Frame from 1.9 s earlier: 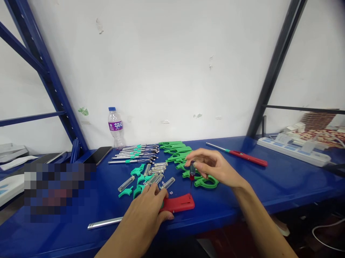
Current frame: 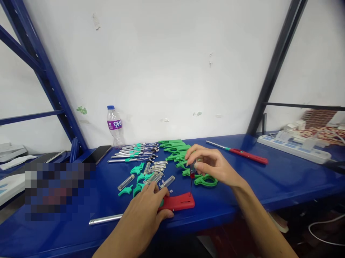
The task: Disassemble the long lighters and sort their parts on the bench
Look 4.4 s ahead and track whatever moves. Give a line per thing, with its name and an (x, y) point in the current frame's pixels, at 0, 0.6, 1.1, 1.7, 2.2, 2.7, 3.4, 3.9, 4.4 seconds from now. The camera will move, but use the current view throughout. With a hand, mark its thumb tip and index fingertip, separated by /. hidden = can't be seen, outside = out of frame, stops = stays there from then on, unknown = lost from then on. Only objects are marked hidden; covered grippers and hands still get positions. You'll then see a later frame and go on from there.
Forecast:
small screwdriver: (192, 175) (192, 175) (191, 174) (193, 174) (191, 173) (212, 176) (237, 178) (233, 178) (194, 175)
tiny screw: hidden hidden hidden hidden hidden hidden (191, 197) (189, 196) (187, 189)
right hand: (193, 165)/(188, 166) (192, 166)/(189, 165) (192, 164)/(187, 163) (192, 165)/(189, 165) (190, 170)/(188, 165) (198, 158)/(186, 164) (195, 197)/(194, 198) (190, 192)/(191, 196) (185, 183)/(187, 186)

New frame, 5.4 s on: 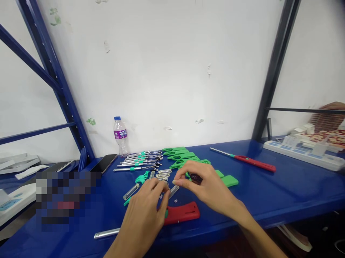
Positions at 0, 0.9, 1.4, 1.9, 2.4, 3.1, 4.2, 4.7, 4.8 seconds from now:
red lighter casing cover half: (181, 214) (174, 213) (174, 215) (178, 214) (180, 196) (239, 174) stops
red lighter casing base half: hidden (176, 220) (176, 220) (176, 225) (184, 219) (187, 217) (182, 219) stops
metal lighter nozzle tube with wires: (111, 233) (107, 226) (99, 240) hidden hidden (121, 221) (105, 230) (115, 226) (120, 225)
teal lighter trigger: (167, 214) (166, 212) (167, 215) (172, 216) (176, 216) (176, 216) (168, 206) hidden hidden
left hand: (166, 188)/(169, 193) (154, 223)/(161, 207) (155, 227)/(159, 221) (157, 227)/(162, 229) (159, 212)/(167, 185) (166, 210)/(170, 217) (158, 198)/(160, 208) (167, 201)/(172, 206) (171, 206)/(178, 211)
right hand: (174, 180)/(176, 184) (181, 227)/(185, 207) (180, 228)/(176, 204) (178, 230)/(182, 210) (182, 209)/(187, 199) (233, 167)/(239, 171) (197, 222)/(197, 205) (192, 219)/(192, 208) (192, 218)/(192, 209)

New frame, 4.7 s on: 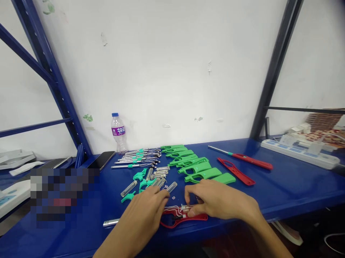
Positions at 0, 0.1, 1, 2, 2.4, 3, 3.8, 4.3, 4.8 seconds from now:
metal lighter nozzle tube with wires: (112, 223) (117, 222) (115, 226) (110, 224) (110, 224) (144, 218) (155, 202) (133, 165) (132, 168)
clear lighter fuel tank: (187, 209) (187, 209) (187, 189) (176, 191) stops
left hand: (164, 199)/(170, 203) (169, 203)/(175, 208) (157, 201)/(182, 186) (158, 194)/(168, 200) (150, 187)/(152, 193) (154, 210)/(162, 203) (151, 201)/(160, 206) (126, 167)/(131, 168) (131, 169)/(136, 168)
right hand: (189, 215)/(190, 205) (189, 215)/(189, 206) (189, 196)/(192, 193) (179, 196)/(172, 196) (180, 199)/(182, 197) (184, 224)/(180, 208) (188, 225)/(184, 210) (186, 221)/(185, 210) (186, 224)/(185, 210)

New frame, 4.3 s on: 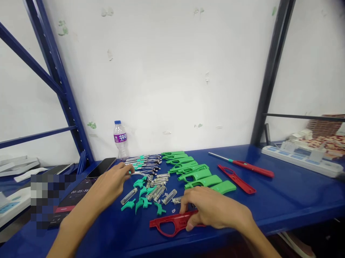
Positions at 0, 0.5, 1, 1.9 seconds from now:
red lighter casing base half: (179, 221) (179, 223) (180, 223) (195, 216)
metal lighter nozzle tube with wires: (135, 173) (134, 176) (107, 184) (108, 183)
left hand: (128, 175)/(132, 175) (133, 177)/(137, 175) (136, 178)/(135, 172) (142, 169)/(141, 174)
right hand: (186, 231)/(185, 219) (187, 234)/(185, 220) (187, 231)/(185, 219) (209, 227)/(202, 212)

